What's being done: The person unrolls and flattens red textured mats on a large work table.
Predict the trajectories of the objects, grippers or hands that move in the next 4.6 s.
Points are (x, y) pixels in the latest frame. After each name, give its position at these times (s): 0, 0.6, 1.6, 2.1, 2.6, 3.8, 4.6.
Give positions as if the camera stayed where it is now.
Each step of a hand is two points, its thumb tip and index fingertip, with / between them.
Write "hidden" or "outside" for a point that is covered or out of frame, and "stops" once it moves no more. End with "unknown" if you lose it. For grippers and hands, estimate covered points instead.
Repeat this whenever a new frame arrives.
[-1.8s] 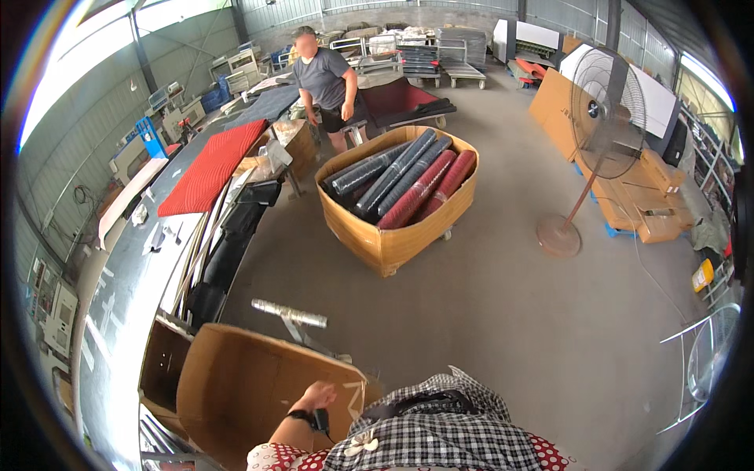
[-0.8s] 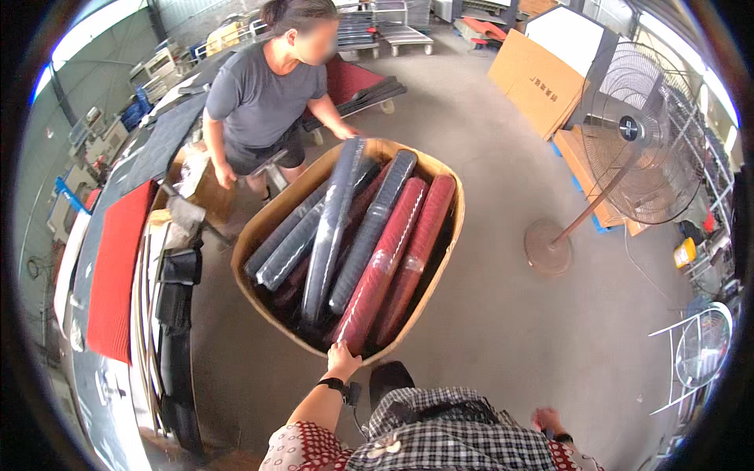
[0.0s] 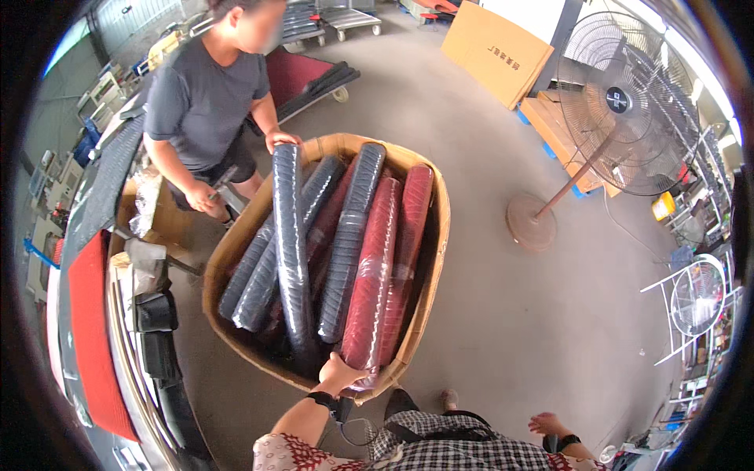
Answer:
rolled red textured mat: (372, 280) (497, 466) (454, 448) (437, 469) outside (346, 440) (328, 426)
clear plastic wrap: (372, 283) (497, 464) (443, 442) (426, 461) outside (345, 445) (320, 425)
left hand: (368, 370)/(336, 355) (389, 457)/(471, 462) outside/(459, 469) outside (346, 406)/(331, 420) (332, 379)/(332, 377) (271, 376)/(274, 372)
right hand: (531, 413)/(526, 416) outside/(489, 400) (467, 466)/(480, 434) outside/(481, 451) (374, 464)/(369, 426) (360, 441)/(376, 425) (348, 417)/(374, 399)

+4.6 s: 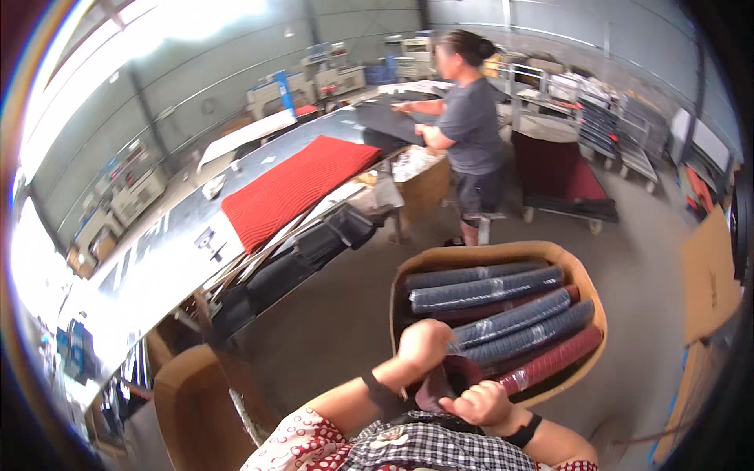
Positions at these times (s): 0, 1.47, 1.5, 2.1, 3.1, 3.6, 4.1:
rolled red textured mat: (450, 384) (446, 381) (446, 383) (482, 395) (540, 373) (605, 364) (608, 374)
clear plastic wrap: (448, 379) (489, 397) (489, 396) (502, 324) (469, 398) (442, 395) (418, 363)
left hand: (447, 338)/(449, 338) (439, 409)/(440, 389) (437, 410)/(439, 391) (449, 416)/(462, 406) (457, 397)/(466, 376) (362, 390)/(359, 388) (340, 360)/(353, 367)
right hand: (452, 394)/(477, 401) (503, 401)/(504, 402) (503, 399)/(503, 401) (512, 334)/(506, 335) (568, 427)/(591, 374) (671, 389)/(681, 334) unknown

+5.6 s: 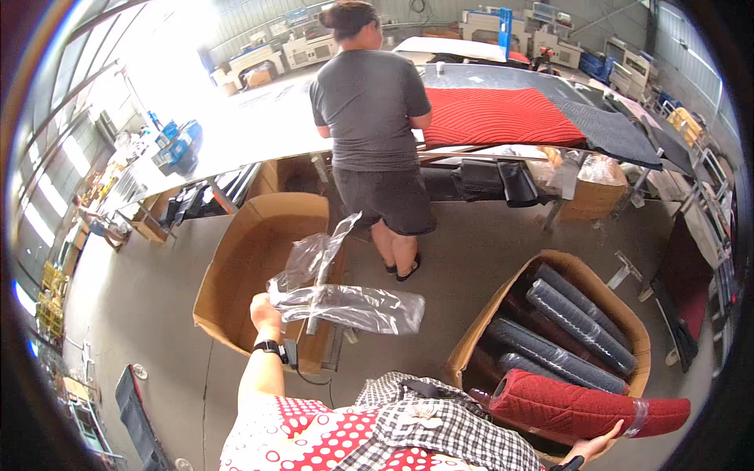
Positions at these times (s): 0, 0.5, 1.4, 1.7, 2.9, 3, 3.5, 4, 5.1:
rolled red textured mat: (589, 410) (575, 389) (546, 353) (549, 361) (532, 369) (533, 368) (533, 371) (506, 394) (527, 405)
clear plastic wrap: (336, 297) (413, 292) (500, 399) (503, 404) (485, 395) (485, 397) (541, 391) (513, 385) (480, 362)
left hand: (276, 298)/(275, 295) (412, 339)/(405, 339) (526, 390)/(544, 376) (527, 399)/(547, 384) (511, 389)/(511, 392) (509, 389)/(514, 390) (527, 376)/(539, 355) (548, 357)/(527, 365) (458, 367)/(462, 353)
right hand: (625, 419)/(619, 412) (607, 359)/(591, 348) (539, 422)/(579, 393) (559, 410)/(581, 399) (567, 391)/(566, 396) (581, 387)/(573, 395) unknown

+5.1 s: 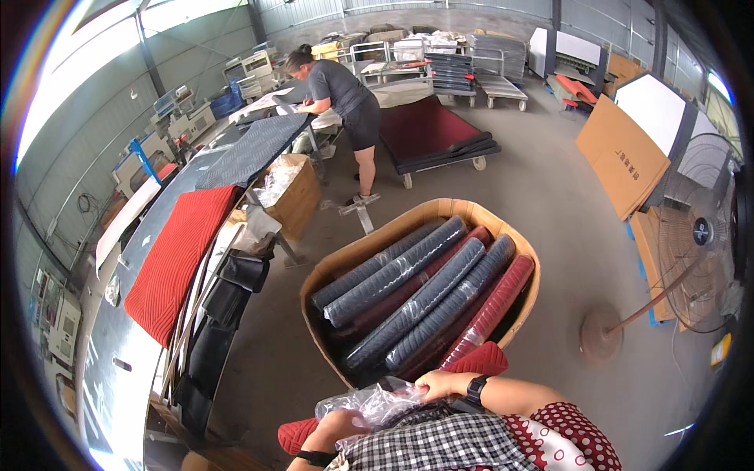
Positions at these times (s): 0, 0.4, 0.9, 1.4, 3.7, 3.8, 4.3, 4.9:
rolled red textured mat: (430, 394) (430, 394) (430, 394) (440, 386) (469, 333) stops
clear plastic wrap: (375, 403) (351, 405) (358, 375) (366, 393) (307, 329) (371, 328) (329, 277) (354, 311)
left hand: (370, 426)/(360, 416) (331, 402)/(331, 400) (399, 401)/(391, 391) (355, 390)/(361, 395) (362, 349)/(359, 347) (418, 352)/(416, 342) (280, 252)/(306, 263) (315, 286)/(321, 276)
right hand: (419, 400)/(422, 390) (397, 394)/(399, 385) (391, 389)/(389, 382) (480, 362)/(496, 364) (397, 311)/(402, 314) (392, 316)/(406, 319) (437, 324)/(439, 269) (379, 361)/(372, 369)

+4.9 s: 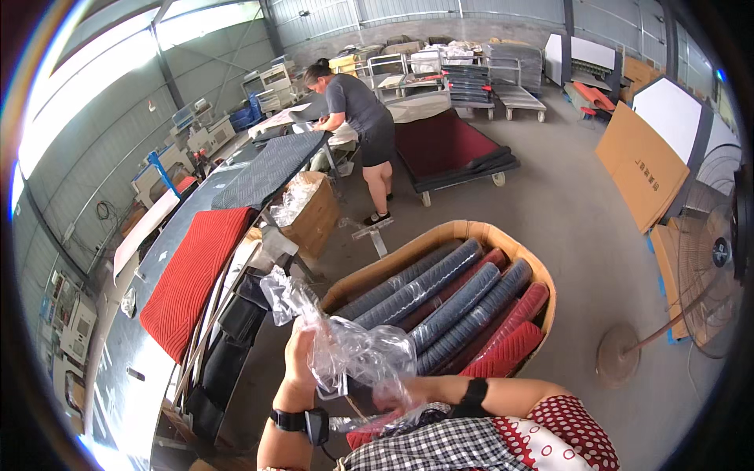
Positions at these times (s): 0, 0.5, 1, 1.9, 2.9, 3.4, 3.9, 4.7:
rolled red textured mat: (477, 371) (477, 371) (477, 371) (477, 371) (477, 371) (477, 371) (473, 389) (398, 442)
clear plastic wrap: (353, 351) (359, 334) (354, 385) (376, 355) (384, 393) (405, 397) (401, 426) outside
left hand: (314, 328)/(320, 317) (371, 363)/(375, 354) (340, 366)/(345, 358) (352, 363)/(354, 354) (361, 390)/(371, 377) (394, 387)/(397, 387) (392, 423)/(388, 413) outside/(333, 466)
right hand: (378, 397)/(372, 403) (407, 341)/(412, 343) (387, 387)/(393, 382) (385, 387)/(379, 382) (396, 362)/(390, 370) (393, 380)/(413, 379) (403, 445)/(385, 413) outside/(332, 456)

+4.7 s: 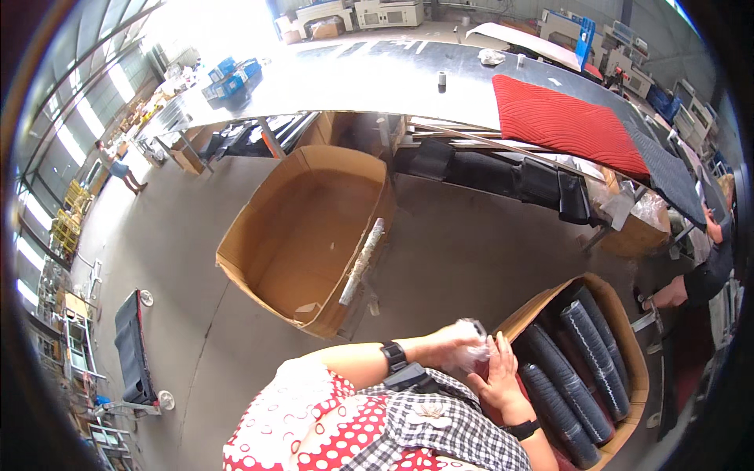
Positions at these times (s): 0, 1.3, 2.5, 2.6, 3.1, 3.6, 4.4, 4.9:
rolled red textured mat: (501, 394) hidden hidden hidden hidden hidden (519, 413) (514, 420)
clear plastic wrap: (469, 345) (399, 246) (297, 366) (291, 373) (320, 324) (344, 231) hidden hidden
empty cardboard box cart: (306, 239) (284, 208) (272, 284) (265, 290) (404, 452) stops
left hand: (478, 337)/(480, 341) (393, 244)/(394, 231) (282, 384)/(275, 387) (292, 370)/(285, 372) (321, 311)/(325, 313) (345, 218)/(345, 221) (405, 211)/(405, 216) (480, 220)/(477, 226)
right hand: (465, 376)/(492, 338) (506, 379)/(505, 378) (495, 311)/(494, 314) (500, 321)/(499, 325) (490, 310)/(490, 314) (496, 356)/(494, 363) (477, 374)/(470, 393) (497, 383)/(469, 408)

